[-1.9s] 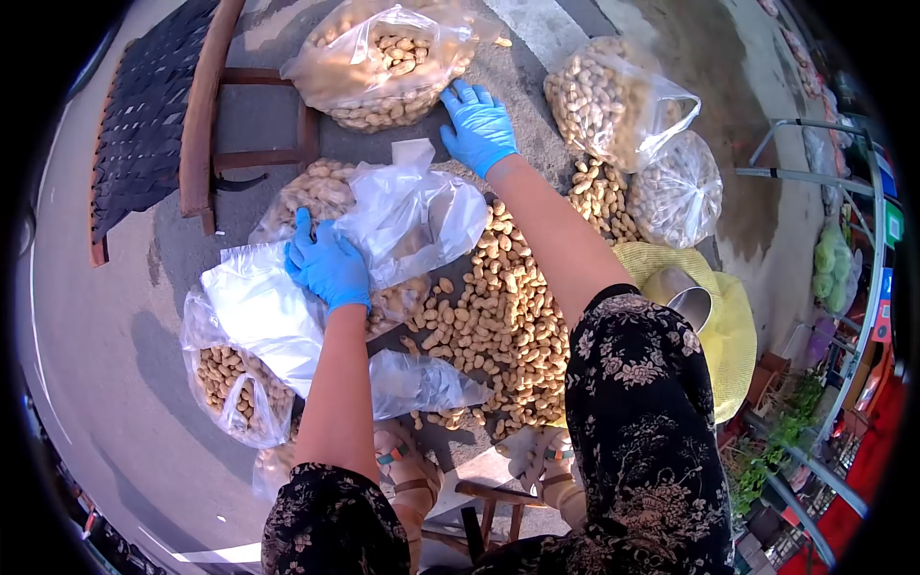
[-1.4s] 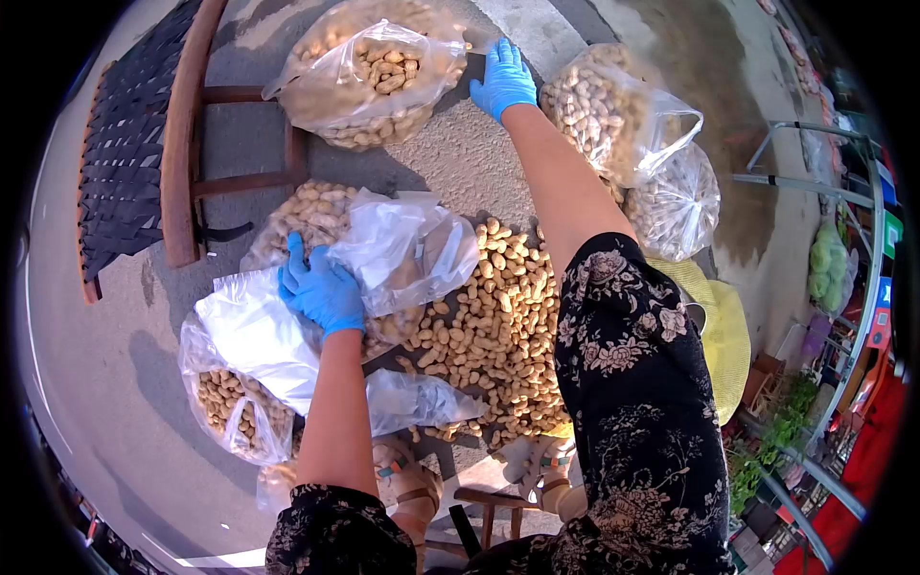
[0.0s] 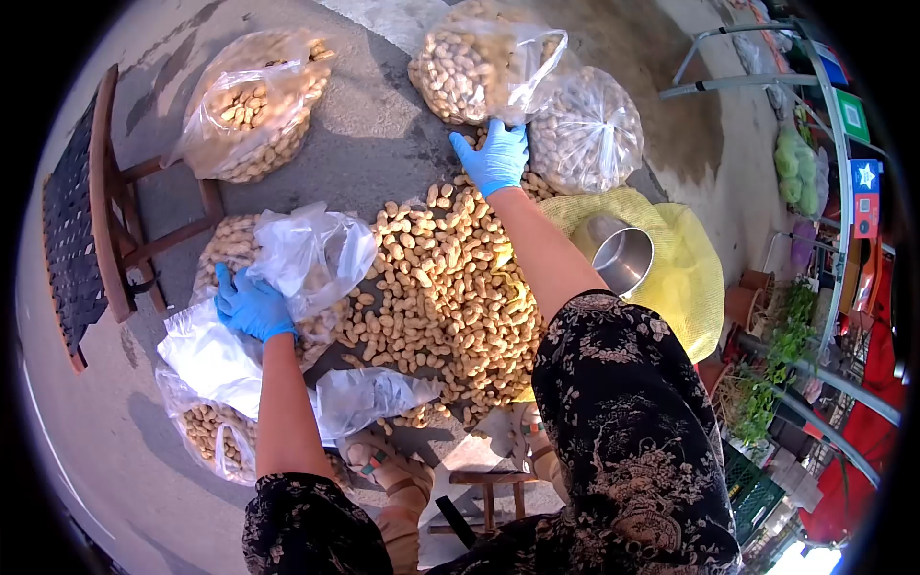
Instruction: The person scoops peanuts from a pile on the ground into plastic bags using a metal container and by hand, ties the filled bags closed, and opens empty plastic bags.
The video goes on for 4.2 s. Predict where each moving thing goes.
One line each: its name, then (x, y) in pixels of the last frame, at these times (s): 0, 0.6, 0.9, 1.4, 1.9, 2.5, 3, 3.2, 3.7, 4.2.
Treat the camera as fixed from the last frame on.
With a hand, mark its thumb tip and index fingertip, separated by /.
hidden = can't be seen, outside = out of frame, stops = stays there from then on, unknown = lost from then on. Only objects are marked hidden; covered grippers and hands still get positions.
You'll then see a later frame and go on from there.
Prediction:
clear plastic bag: (316, 256) (315, 253) (397, 204) (433, 260) (435, 217) (394, 230) (400, 229) (400, 231) (439, 314) (479, 508)
loose peanuts in shells: (448, 295) (445, 300) (449, 303) (460, 333) stops
left hand: (254, 278)/(243, 275) (253, 276)/(242, 272) (387, 207)/(383, 189) (425, 300)/(424, 279) (407, 214)/(401, 195) (379, 255)/(371, 236) (380, 262)/(374, 239) (378, 262)/(371, 242) (426, 332)/(417, 314) (424, 527)/(420, 506)
right hand: (466, 134)/(495, 122) (467, 145)/(469, 135) (449, 183)/(453, 166) (448, 302)/(458, 282) (461, 152)/(477, 125) (402, 159)/(391, 134) (395, 136)/(384, 107) (406, 145)/(392, 129) (429, 338)/(418, 310) (566, 455)/(565, 418)

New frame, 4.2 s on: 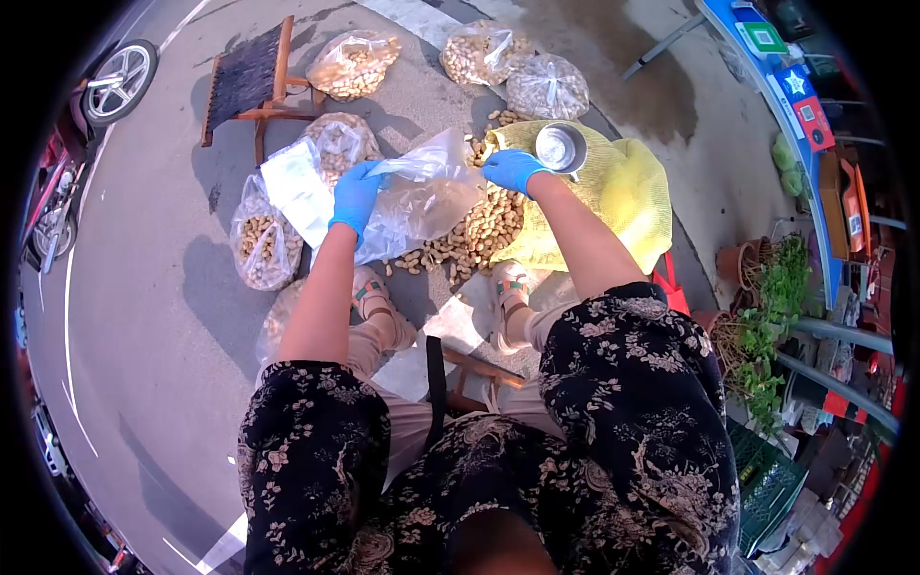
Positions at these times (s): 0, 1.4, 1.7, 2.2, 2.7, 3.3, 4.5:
clear plastic bag: (420, 198) (471, 196) (427, 200) (459, 216) (457, 211) (480, 223) (488, 189)
left hand: (381, 176)/(385, 170) (427, 157)/(430, 150) (336, 168)/(333, 156) (437, 171)/(434, 159) (415, 145)/(407, 122) (449, 151)/(457, 161) (442, 148)/(449, 150)
right hand: (481, 172)/(488, 169) (522, 126)/(515, 128) (497, 151)/(488, 152) (472, 158)/(466, 158) (482, 184)/(481, 183) (455, 174)/(459, 169) (484, 156)/(479, 155)

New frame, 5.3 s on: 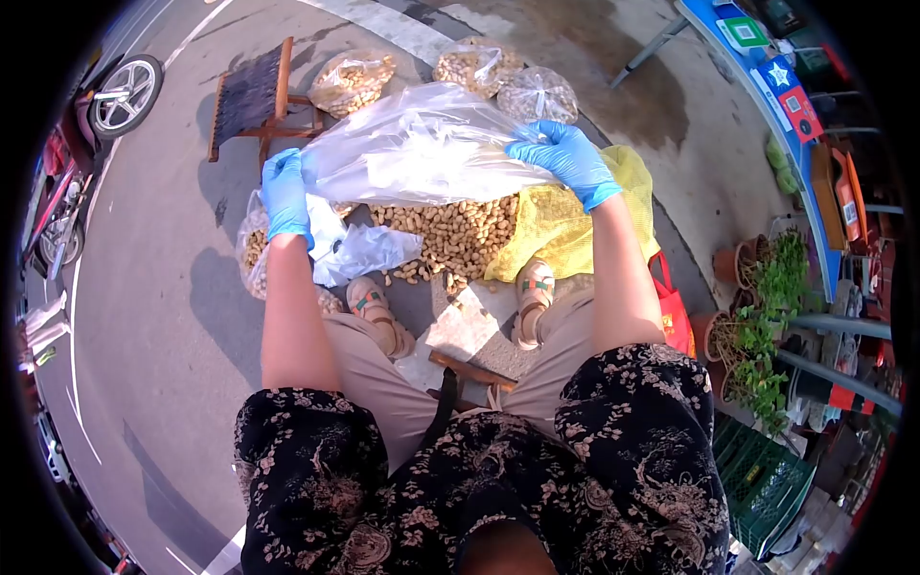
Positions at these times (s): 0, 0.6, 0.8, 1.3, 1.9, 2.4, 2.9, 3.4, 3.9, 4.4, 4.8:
clear plastic bag: (424, 148) (417, 256) (412, 248) (408, 146) (420, 152) stops
steel cup with handle: (549, 157) (549, 157) (549, 157) (549, 157) (549, 157) (549, 157) (549, 157) (549, 157) (553, 163) (485, 224) (469, 328)
crumpled bluish-white plastic bag: (367, 252) (367, 252) (367, 252) (367, 252) (367, 252) (367, 252) (381, 238) (347, 261) (359, 223) stops
left hand: (296, 154)/(291, 151) (354, 197)/(356, 191) (329, 209)/(319, 207) (342, 137)/(340, 137) (386, 182)/(388, 190) (392, 197)/(395, 202) (373, 256)/(372, 235) (344, 257)/(350, 252) (402, 217)/(377, 224) (414, 206)/(396, 219) (418, 207)/(395, 211)
right hand: (515, 141)/(516, 140) (483, 222)/(485, 217) (499, 210)/(507, 214) (478, 107)/(476, 105) (471, 178)/(480, 163) (441, 213)/(450, 182) (413, 241)/(410, 227) (507, 152)/(510, 134) (557, 167)/(562, 173) (505, 215)/(509, 226) (482, 307)/(489, 312)

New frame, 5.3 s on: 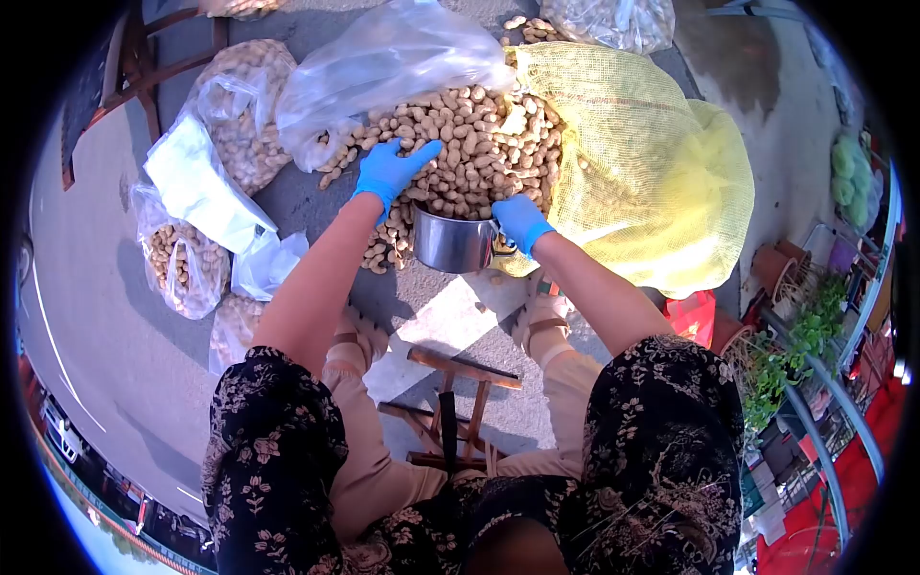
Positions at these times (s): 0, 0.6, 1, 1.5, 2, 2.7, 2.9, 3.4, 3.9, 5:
clear plastic bag: (388, 69) (388, 69) (388, 69) (357, 41) (322, 25) (368, 51) (366, 45) (366, 45) (366, 45) (373, 39)
steel cup with handle: (453, 237) (462, 220) (440, 210) (377, 90) (359, 36) (384, 309) (366, 280) (463, 212) (458, 214) (452, 169)
loose peanuts in shells: (457, 155) (452, 152) (424, 163) (378, 177) (378, 177) (378, 177) (378, 177) (506, 121) (503, 131) (437, 146)
left hand: (437, 148)/(400, 143) (469, 240)/(458, 185) (322, 156)/(274, 163) (290, 114)/(300, 107) (262, 58)/(286, 49) (348, 151)/(319, 143) (378, 143)/(358, 134) (457, 116)/(435, 101) (491, 105)/(471, 92) (336, 58)/(316, 75)
right hand: (494, 208)/(491, 220) (495, 219)/(494, 188) (482, 199)/(478, 170) (427, 74)/(430, 79) (392, 49)/(403, 61) (412, 292)/(418, 299) (403, 261)/(402, 271) (512, 200)/(509, 211) (510, 191)/(508, 203) (508, 162)/(503, 129)

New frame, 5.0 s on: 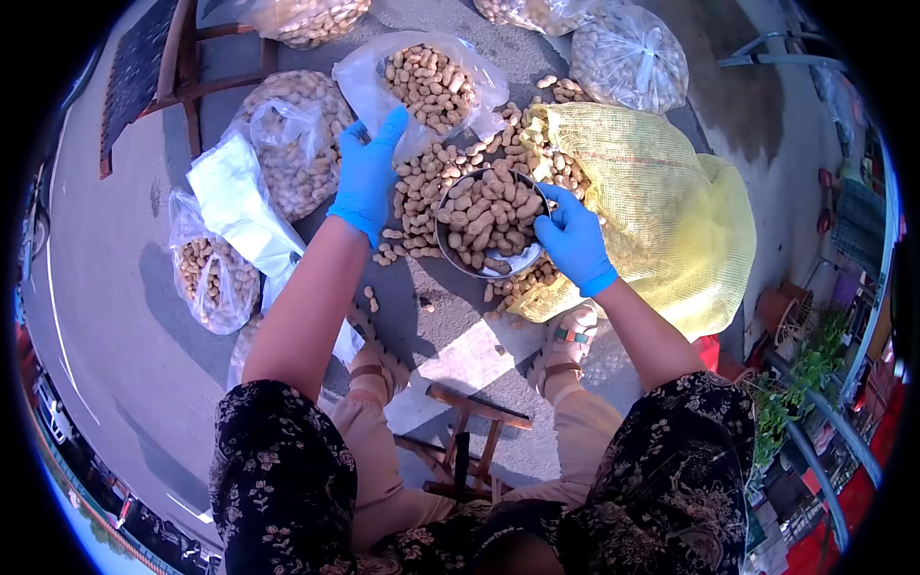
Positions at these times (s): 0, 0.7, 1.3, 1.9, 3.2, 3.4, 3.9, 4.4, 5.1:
clear plastic bag: (421, 89) (403, 63) (407, 83) (411, 76) (437, 60) stops
steel cup with handle: (492, 223) (400, 94) (490, 264) stops
loose peanuts in shells: (482, 201) (452, 190) (452, 190) (452, 190) (452, 190) (452, 190) (432, 181) (429, 171) (469, 157)
left hand: (403, 111)/(375, 120) (323, 77)/(350, 65) (301, 67)/(329, 54) (260, 63)/(284, 43) (375, 213)/(357, 198) (370, 208)/(344, 193) (420, 189)/(372, 129) (439, 176)/(416, 148) (451, 86)/(429, 58)
right hand: (542, 220)/(538, 189) (424, 107)/(443, 114) (523, 246)/(516, 220) (506, 38)/(489, 40) (522, 290)/(539, 251) (529, 290)/(535, 258) (436, 184)/(446, 124) (411, 155)/(425, 141) (475, 135)/(451, 145)

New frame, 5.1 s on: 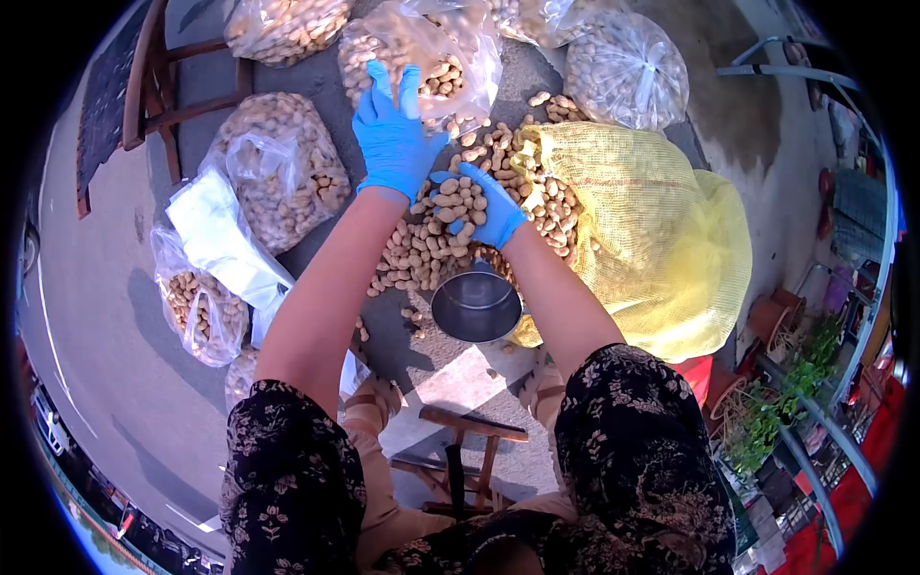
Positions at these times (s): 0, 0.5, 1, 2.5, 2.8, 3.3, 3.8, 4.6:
clear plastic bag: (421, 65) (421, 60) (409, 61) (443, 69) (443, 69) (443, 69) (443, 69) (426, 53)
loose peanuts in shells: (457, 213) (435, 235) (435, 235) (480, 215) (488, 207) (459, 226) (486, 231) (481, 96)
left hand: (437, 114)/(412, 83) (356, 109)/(362, 104) (298, 88)/(311, 81) (443, 191)/(427, 149) (454, 178)/(427, 128) (442, 217)/(435, 184) (490, 195)/(480, 180) (358, 56)/(373, 55)
right hand: (464, 165)/(438, 176) (439, 66)/(438, 70) (504, 108)/(494, 99) (473, 162)/(472, 156) (492, 108)/(509, 72) (446, 204)/(454, 186) (472, 182)/(453, 185) (492, 51)/(453, 49)

